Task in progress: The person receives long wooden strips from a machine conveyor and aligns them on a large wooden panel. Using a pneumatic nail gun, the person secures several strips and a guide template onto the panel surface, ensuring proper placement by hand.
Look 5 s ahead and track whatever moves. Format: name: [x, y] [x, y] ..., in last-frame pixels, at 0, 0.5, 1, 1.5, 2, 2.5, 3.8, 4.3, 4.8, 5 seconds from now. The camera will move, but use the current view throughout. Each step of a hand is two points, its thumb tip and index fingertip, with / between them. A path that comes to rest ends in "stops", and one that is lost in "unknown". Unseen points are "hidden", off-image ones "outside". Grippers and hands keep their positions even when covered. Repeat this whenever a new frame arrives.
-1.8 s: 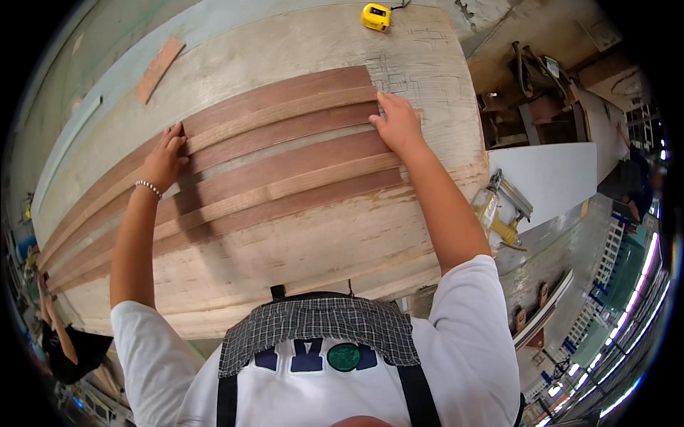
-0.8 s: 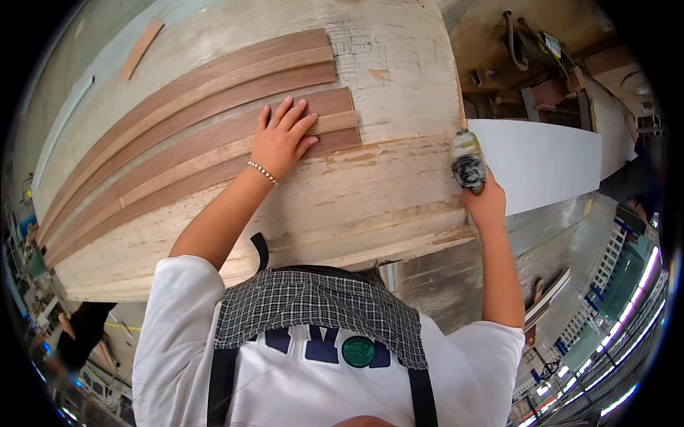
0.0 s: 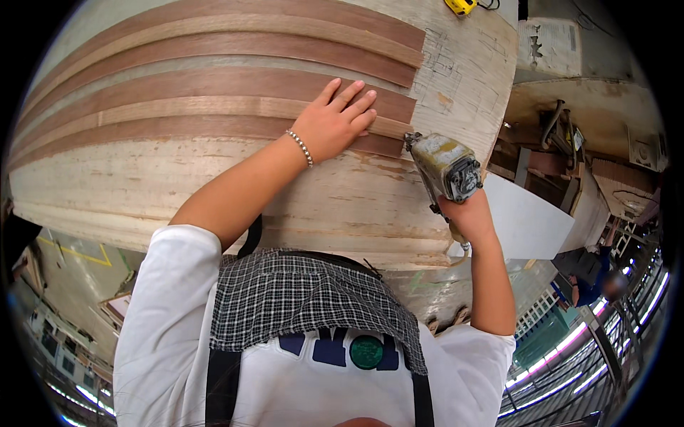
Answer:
yellow pneumatic nail gun: [442, 172] [452, 168] [469, 82] [467, 82] [447, 272] [269, 311] hidden hidden hidden hidden
left hand: [363, 131]/[371, 112] [365, 131]/[373, 111] [385, 78]/[395, 48] [386, 79]/[397, 49] [249, 51]/[249, 14] [108, 167]/[91, 149] [20, 225]/[17, 223] unknown
right hand: [441, 199]/[442, 187] [452, 195]/[452, 184] [468, 118]/[472, 117] [470, 120]/[474, 119] [427, 291]/[437, 281] [277, 304]/[289, 281] [19, 234]/[19, 227] unknown

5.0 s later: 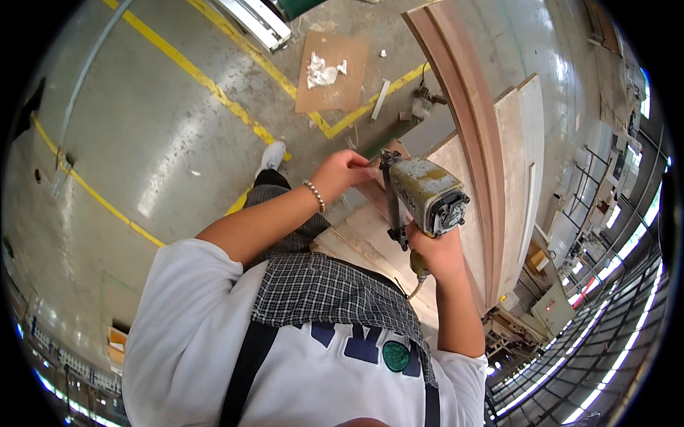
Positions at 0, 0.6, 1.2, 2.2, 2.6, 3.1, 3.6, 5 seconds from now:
yellow pneumatic nail gun: [422, 197] [418, 225] [424, 229] [471, 207] [458, 179] [456, 181] [453, 184] [368, 350]
long wooden strip with white back: [462, 251] [458, 266] [463, 271] [403, 215] [403, 215] [403, 215] [403, 215] [463, 285]
long ridged brown wooden strip: [483, 155] [483, 155] [483, 155] [435, 166] [484, 245] [488, 250] [485, 255] [481, 215]
left hand: [373, 172]/[366, 166] [375, 187]/[366, 166] [374, 181]/[366, 156] [393, 118]/[378, 115] [404, 146]/[390, 142] [402, 148]/[389, 142] [401, 148]/[389, 144] [440, 240]/[454, 232]
right hand: [410, 233]/[410, 214] [404, 253]/[409, 235] [410, 260]/[414, 244] [455, 241]/[457, 231] [447, 210]/[447, 200] [442, 212]/[441, 200] [441, 213]/[441, 202] [358, 354]/[369, 354]

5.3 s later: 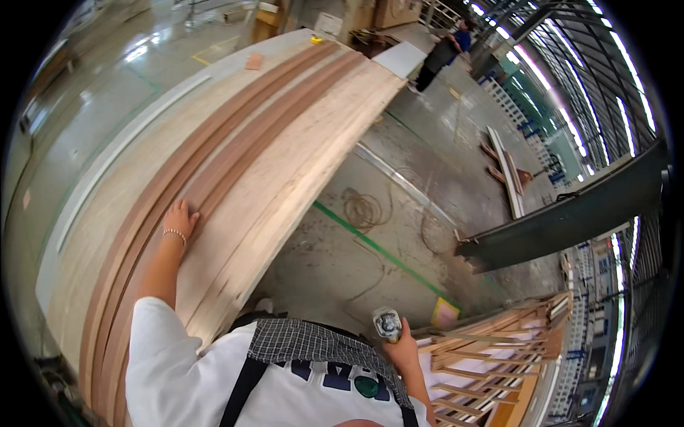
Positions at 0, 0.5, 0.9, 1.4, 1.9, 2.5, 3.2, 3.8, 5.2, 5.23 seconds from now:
yellow pneumatic nail gun: [387, 325] [434, 239] [419, 120] [397, 67] [388, 62] hidden hidden hidden hidden hidden
long wooden strip with white back: [219, 176] [268, 122] [285, 111] [293, 115] [296, 120] [281, 108] [302, 106] [309, 126] [331, 126] [331, 127]
left hand: [195, 215]/[184, 201] [241, 155]/[223, 149] [264, 139]/[244, 127] [273, 134]/[255, 122] [291, 118]/[274, 107] [308, 106]/[291, 100] [292, 110]/[285, 132] [302, 143]/[295, 146] [332, 134]/[325, 133] [331, 135]/[323, 133]
right hand: [385, 342]/[405, 317] [430, 256]/[436, 249] [427, 137]/[428, 121] [404, 77]/[402, 67] [396, 69]/[392, 63] [348, 79]/[327, 70] [356, 75]/[353, 71] [373, 73]/[374, 70] [375, 82]/[375, 82] [374, 83]/[375, 83]

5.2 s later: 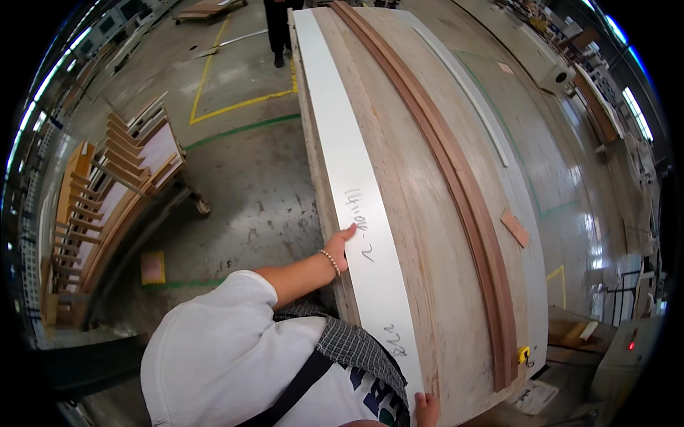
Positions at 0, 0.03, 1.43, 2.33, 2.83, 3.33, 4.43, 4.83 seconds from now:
long wooden strip with white back: [358, 203] [357, 202] [339, 225] [332, 159] stops
long ridged brown wooden strip: [449, 160] [449, 160] [449, 160] [446, 167] [438, 162] [419, 149] [391, 197] [421, 284]
left hand: [355, 223]/[367, 227] [354, 221]/[367, 225] [377, 258]/[384, 248] [369, 198]/[374, 180] [367, 198]/[373, 181] [368, 195]/[373, 172] [366, 211]/[378, 190] [364, 237]/[388, 229]
right hand: [417, 394]/[419, 398] [418, 392]/[419, 398] [386, 378]/[403, 375] [482, 320]/[509, 305] [474, 320]/[498, 294] [459, 330]/[490, 300] [412, 341]/[435, 334] [397, 357]/[417, 362]

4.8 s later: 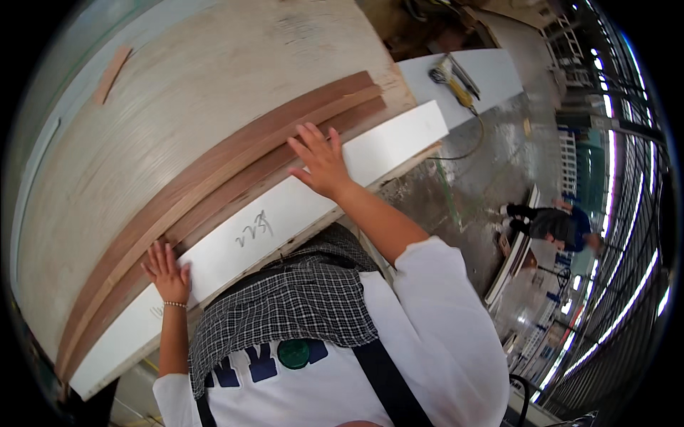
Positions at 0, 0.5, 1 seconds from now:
long wooden strip with white back: [219, 254] [257, 226] [261, 227]
long ridged brown wooden strip: [192, 195] [246, 157] [246, 157]
left hand: [182, 261]/[162, 242] [318, 189]/[310, 162] [328, 179]/[306, 166]
right hand: [292, 173]/[294, 143] [431, 117]/[436, 120] [426, 110]/[428, 122]

